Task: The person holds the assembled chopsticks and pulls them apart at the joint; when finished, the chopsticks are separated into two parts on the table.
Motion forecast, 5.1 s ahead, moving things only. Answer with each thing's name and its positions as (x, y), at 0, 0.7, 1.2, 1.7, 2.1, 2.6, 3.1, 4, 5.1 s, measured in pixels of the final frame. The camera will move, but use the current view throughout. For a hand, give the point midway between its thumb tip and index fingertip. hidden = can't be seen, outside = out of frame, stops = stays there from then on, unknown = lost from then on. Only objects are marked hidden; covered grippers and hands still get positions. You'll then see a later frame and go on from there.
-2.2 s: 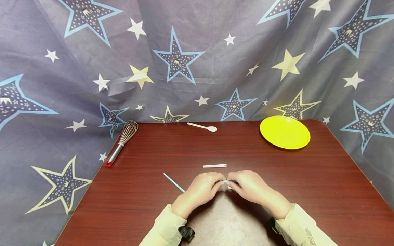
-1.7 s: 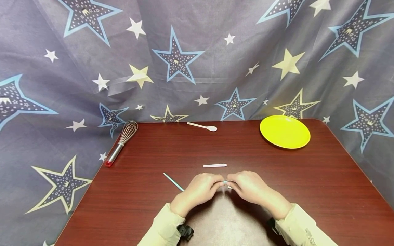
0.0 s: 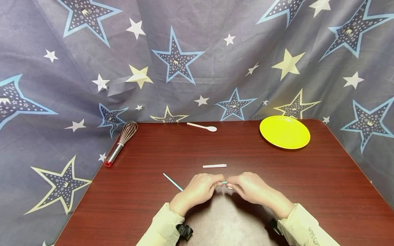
light blue chopstick tip half: (217, 182) (212, 173) (209, 169) (209, 167) (208, 167) (209, 166) (214, 166) stops
light blue chopstick handle half: (233, 183) (240, 179) (243, 176) (244, 174) (245, 170) (243, 172) (239, 180) (239, 184) (239, 185)
left hand: (219, 184) (210, 172) (205, 168) (203, 167) (201, 167) (201, 166) (206, 166) stops
right hand: (227, 187) (232, 179) (237, 176) (240, 175) (241, 171) (241, 173) (238, 180) stops

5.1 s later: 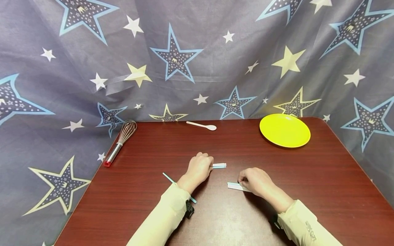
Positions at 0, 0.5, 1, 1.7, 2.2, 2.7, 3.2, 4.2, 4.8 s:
light blue chopstick handle half: (191, 198) (191, 198) (191, 198) (191, 198) (191, 198) (191, 198) (187, 195) (186, 198) (191, 188)
left hand: (207, 168) (207, 167) (207, 167) (207, 166) (198, 169) (186, 175) (173, 179) (169, 184) (169, 184)
right hand: (237, 183) (239, 183) (239, 183) (239, 183) (237, 182) (233, 181) (230, 181) stops

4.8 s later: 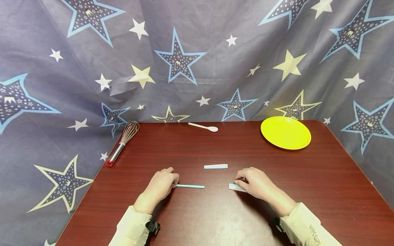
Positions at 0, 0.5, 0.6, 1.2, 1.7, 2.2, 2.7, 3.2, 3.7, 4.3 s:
light blue chopstick tip half: (176, 185) (177, 185) (177, 185) (188, 183) (206, 184) (215, 184) (219, 184) stops
light blue chopstick handle half: (194, 187) (195, 184) (195, 184) (207, 182) (222, 185) (230, 186) (234, 185) stops
left hand: (171, 184) (170, 184) (169, 183) (179, 182) (200, 182) (209, 183) (212, 182) (215, 182) (216, 184) (218, 184)
right hand: (231, 182) (231, 182) (231, 182) (228, 175) (221, 179) (221, 182) (222, 185) (226, 185) stops

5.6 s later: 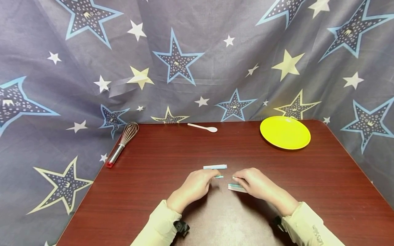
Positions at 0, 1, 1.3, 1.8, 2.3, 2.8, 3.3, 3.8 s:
light blue chopstick tip half: (215, 178) (210, 172) (209, 170) (210, 168) (212, 169) (215, 170) stops
left hand: (212, 177) (205, 172) (204, 170) (203, 169) (205, 169) (209, 170) stops
right hand: (230, 179) (235, 174) (236, 176) (237, 174) (237, 176) (236, 178) (237, 180) (237, 181)

